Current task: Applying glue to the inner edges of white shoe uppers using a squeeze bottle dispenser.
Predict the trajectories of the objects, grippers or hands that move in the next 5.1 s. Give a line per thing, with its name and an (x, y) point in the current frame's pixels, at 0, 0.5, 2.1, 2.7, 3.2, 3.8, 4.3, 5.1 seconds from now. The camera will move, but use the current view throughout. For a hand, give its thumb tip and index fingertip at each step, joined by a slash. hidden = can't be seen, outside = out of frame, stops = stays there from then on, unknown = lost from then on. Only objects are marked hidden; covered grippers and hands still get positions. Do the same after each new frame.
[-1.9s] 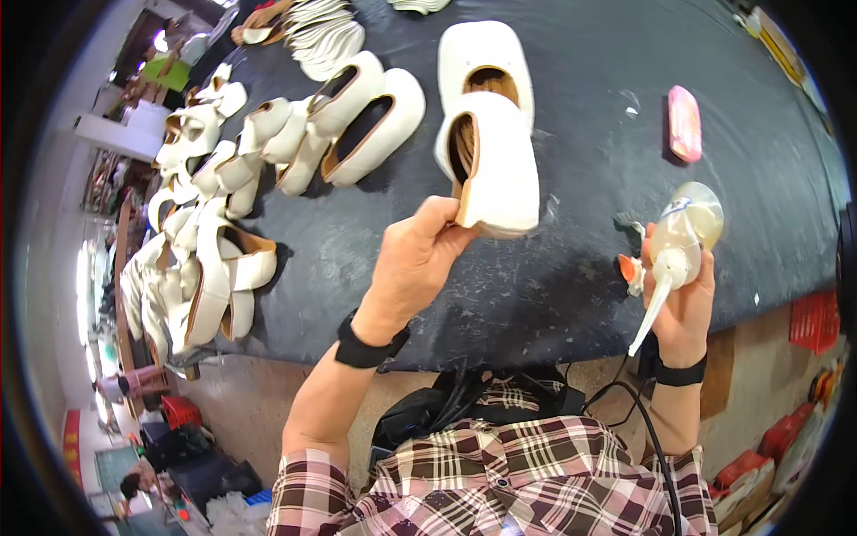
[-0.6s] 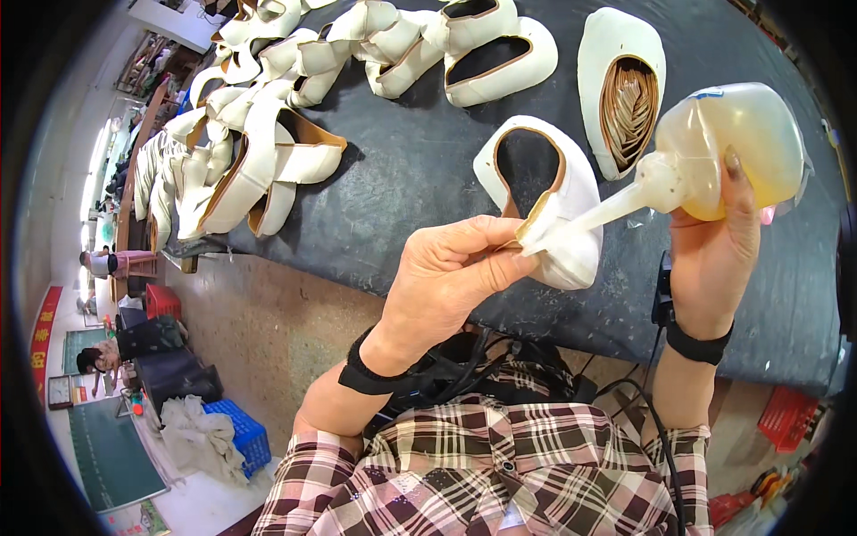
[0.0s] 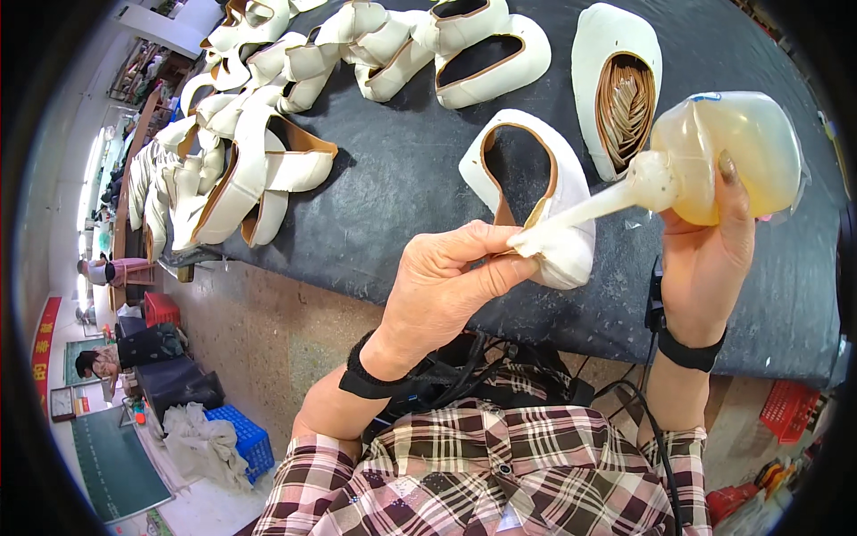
translucent glue squeeze bottle: (714, 161) (716, 151) (769, 315) (768, 293) (771, 299) (767, 301) (778, 251) (587, 236)
white shoe upper: (536, 194) (537, 178) outside stops
white shoe upper: (616, 86) (616, 86) (616, 86) (616, 86) (616, 86) (633, 95) (636, 160) (515, 168)
left hand: (526, 270)/(531, 240) (531, 260)/(538, 234) (573, 476)/(598, 447) outside/(720, 528) (599, 189)/(627, 180) (589, 175)/(604, 173) (649, 215)/(661, 207) (463, 260)/(493, 202)
right hand: (734, 174)/(719, 133) (728, 166)/(713, 128) (773, 330)/(768, 296) (774, 307)/(764, 277) (778, 312)/(772, 282) (774, 314)/(767, 286) (800, 289)/(749, 191) (614, 247)/(552, 222)

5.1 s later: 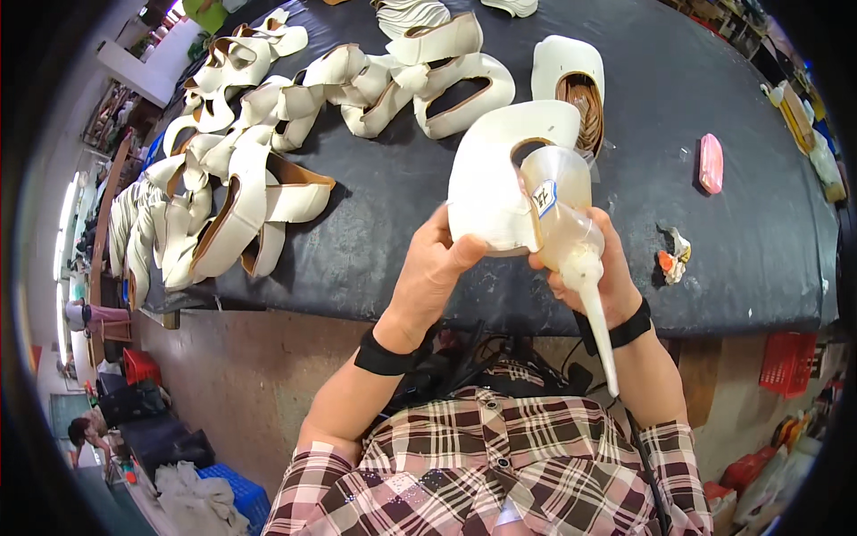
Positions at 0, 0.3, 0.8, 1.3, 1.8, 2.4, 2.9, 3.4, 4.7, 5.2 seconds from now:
translucent glue squeeze bottle: (562, 212) (577, 223) (735, 181) (715, 173) (699, 168) (699, 168) (690, 168) (689, 160) (695, 250) (712, 242)
white shoe upper: (498, 177) (511, 206) (530, 204) (556, 201) (568, 198) (573, 194) (570, 197) (560, 185) (405, 44) (401, 54)
white shoe upper: (569, 83) (569, 83) (569, 83) (569, 83) (569, 83) (569, 83) (569, 83) (569, 83) (569, 83) (584, 103)
left hand: (478, 237)/(485, 205) (518, 252)/(518, 225) (546, 243)/(542, 223) (582, 235)/(566, 212) (588, 228)/(575, 206) (587, 227)/(572, 204) (584, 231)/(573, 208) (575, 223)/(566, 196) (353, 60)/(386, 64) (556, 184)/(570, 166)
right hand: (584, 215)/(535, 207) (597, 221)/(554, 224) (741, 194)/(722, 170) (726, 185)/(719, 160) (716, 172)/(699, 150) (711, 172)/(694, 154) (700, 176)/(685, 161) (700, 169)/(682, 153) (709, 263)/(682, 240) (726, 254)/(701, 231)

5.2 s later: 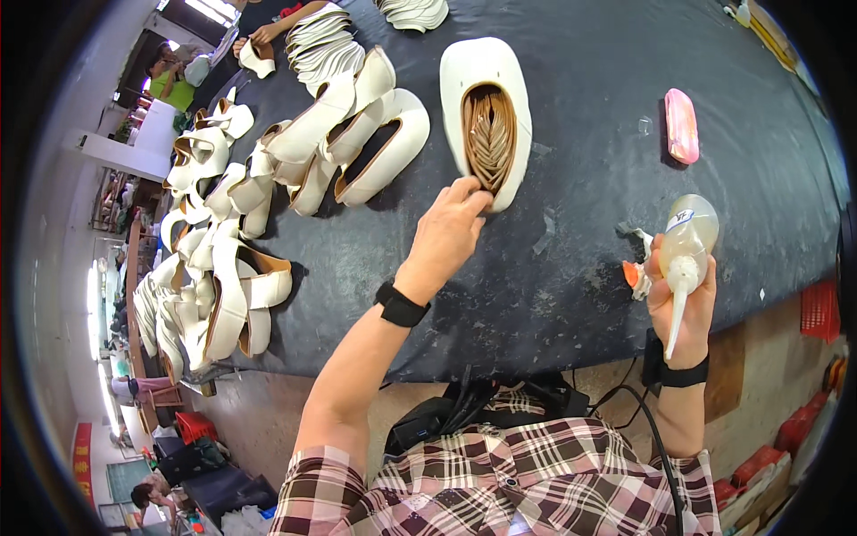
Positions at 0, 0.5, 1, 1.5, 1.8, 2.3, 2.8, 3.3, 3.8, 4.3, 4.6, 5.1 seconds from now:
translucent glue squeeze bottle: (687, 243) (670, 219) (514, 247) (522, 247) (559, 187) (571, 183) (588, 184) (591, 186) (594, 187) (606, 171) (537, 182) (590, 226)
white shoe upper: (486, 121) (517, 202) (410, 289) (323, 347) (330, 345) (343, 345) (361, 332) (379, 320) (396, 317) (386, 291) (323, 285) (313, 89)
left hand: (480, 222)/(489, 198) (488, 250)/(500, 229) (380, 339)/(377, 305) (347, 348)/(365, 294) (365, 358)/(376, 320) (375, 368)/(386, 328) (386, 364)/(394, 320) (396, 354)/(405, 311) (405, 351)/(415, 310) (375, 326)/(388, 271) (265, 316)/(308, 260) (274, 102)/(290, 86)
right hand: (709, 254)/(671, 231) (697, 221)/(630, 195) (538, 255)/(473, 230) (543, 250)/(505, 238) (584, 218)/(574, 146) (589, 210)/(573, 161) (603, 200)/(582, 161) unknown

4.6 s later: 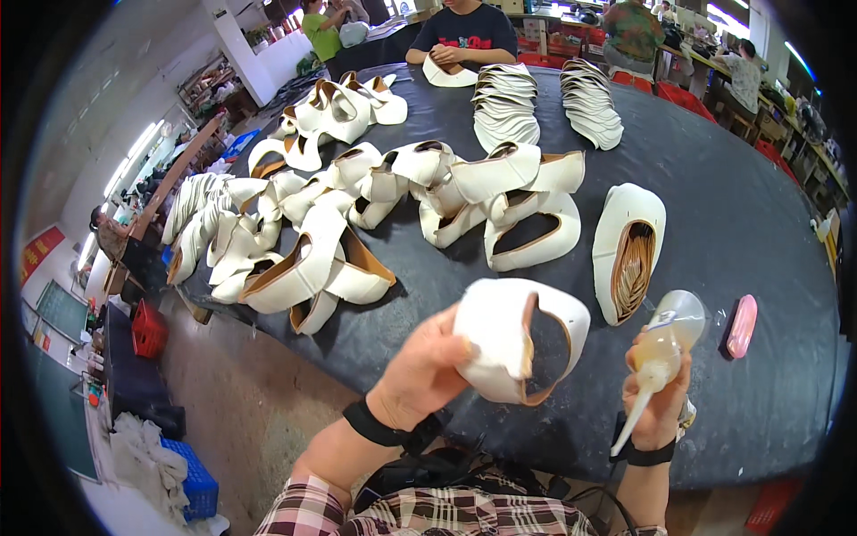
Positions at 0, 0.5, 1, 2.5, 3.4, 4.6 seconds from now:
translucent glue squeeze bottle: (668, 338) (677, 380) (706, 410) (706, 372) (635, 365) (741, 375)
white shoe upper: (516, 339) (514, 142) (518, 153) stops
white shoe upper: (628, 249) (628, 249) (628, 249) (602, 310) (539, 329) (602, 421)
left hand: (471, 341)/(505, 307) (484, 131)/(501, 126) (604, 341)/(620, 321) (652, 310)/(651, 303) (548, 388)/(555, 381) (597, 447)/(605, 431)
right hand: (683, 348)/(653, 332) (690, 389)/(662, 366) (715, 423)/(697, 397) (721, 376)/(702, 362) (652, 374)/(615, 358) (744, 391)/(748, 355)

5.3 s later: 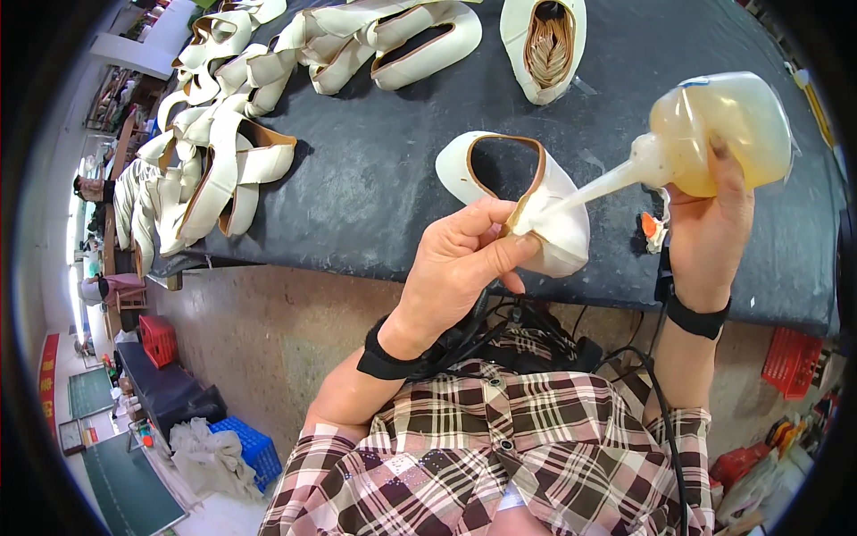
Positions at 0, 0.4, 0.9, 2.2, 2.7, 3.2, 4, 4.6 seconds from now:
translucent glue squeeze bottle: (714, 137) (716, 138) (688, 124) (697, 176) (723, 254) (738, 254) (740, 150) (694, 91)
white shoe upper: (522, 198) (522, 201) (522, 183) outside (264, 19) (293, 5) (293, 5) hidden
white shoe upper: (542, 44) (542, 44) (542, 44) (542, 44) (542, 44) (542, 44) (505, 149) (493, 176)
white shoe upper: hidden hidden hidden hidden hidden hidden (554, 74) (534, 104)
left hand: (529, 240)/(534, 217) (530, 243)/(536, 220) (533, 229)/(538, 208) outside (253, 27)/(256, 14) (513, 108)/(532, 82) (554, 186)/(555, 155) (525, 224)/(525, 185)
right hand: (726, 151)/(712, 117) (723, 150)/(712, 116) (705, 131)/(691, 102) (672, 193)/(690, 167) (735, 277)/(721, 242) (746, 271)/(737, 244) (756, 166)/(732, 140) (710, 98)/(690, 68)

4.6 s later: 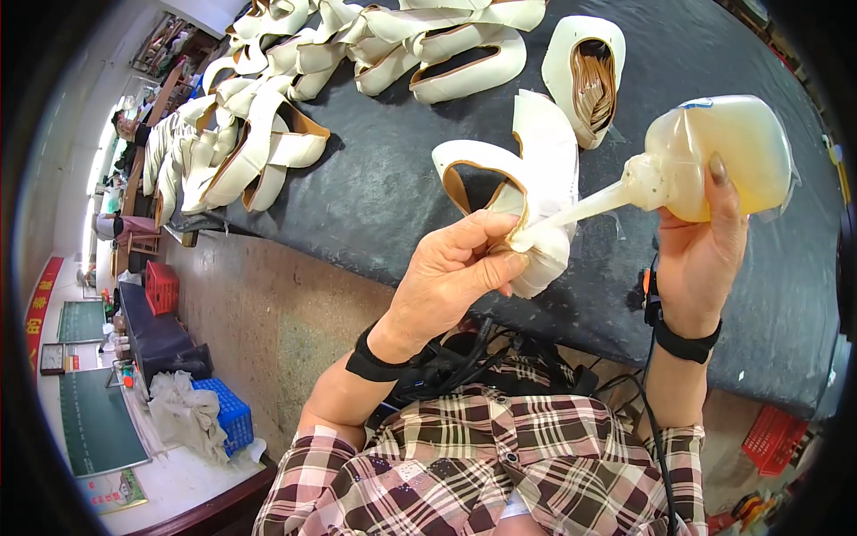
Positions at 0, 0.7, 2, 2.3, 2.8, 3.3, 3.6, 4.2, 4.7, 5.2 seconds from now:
translucent glue squeeze bottle: (711, 159) (704, 164) (689, 150) (658, 171) (567, 179) (640, 163) (667, 210) (670, 206) (628, 191) (627, 197)
white shoe upper: (503, 209) (499, 209) (497, 206) (489, 212) (474, 226) (321, 207) (241, 134) (226, 128) (248, 126) (248, 126)
white shoe upper: (548, 150) (540, 156) (536, 147) (541, 160) (515, 153) (562, 163) (593, 174) (572, 171) (532, 186) (551, 174)
left hand: (516, 263)/(525, 227) (512, 250)/(520, 216) (516, 244)/(526, 213) (492, 258)/(501, 237) (503, 316)/(513, 303) (323, 280)/(331, 263) (250, 198)/(266, 187) (240, 137)/(248, 124) (464, 264)/(465, 210) (484, 245)/(477, 227)
right hand: (725, 170)/(714, 134) (723, 175)/(712, 143) (697, 162)/(691, 137) (675, 176)/(648, 162) (588, 174)/(560, 173) (663, 179)/(629, 160) (682, 228)/(658, 199) (673, 230)/(651, 196) (658, 212)/(613, 178) (649, 202)/(610, 181)

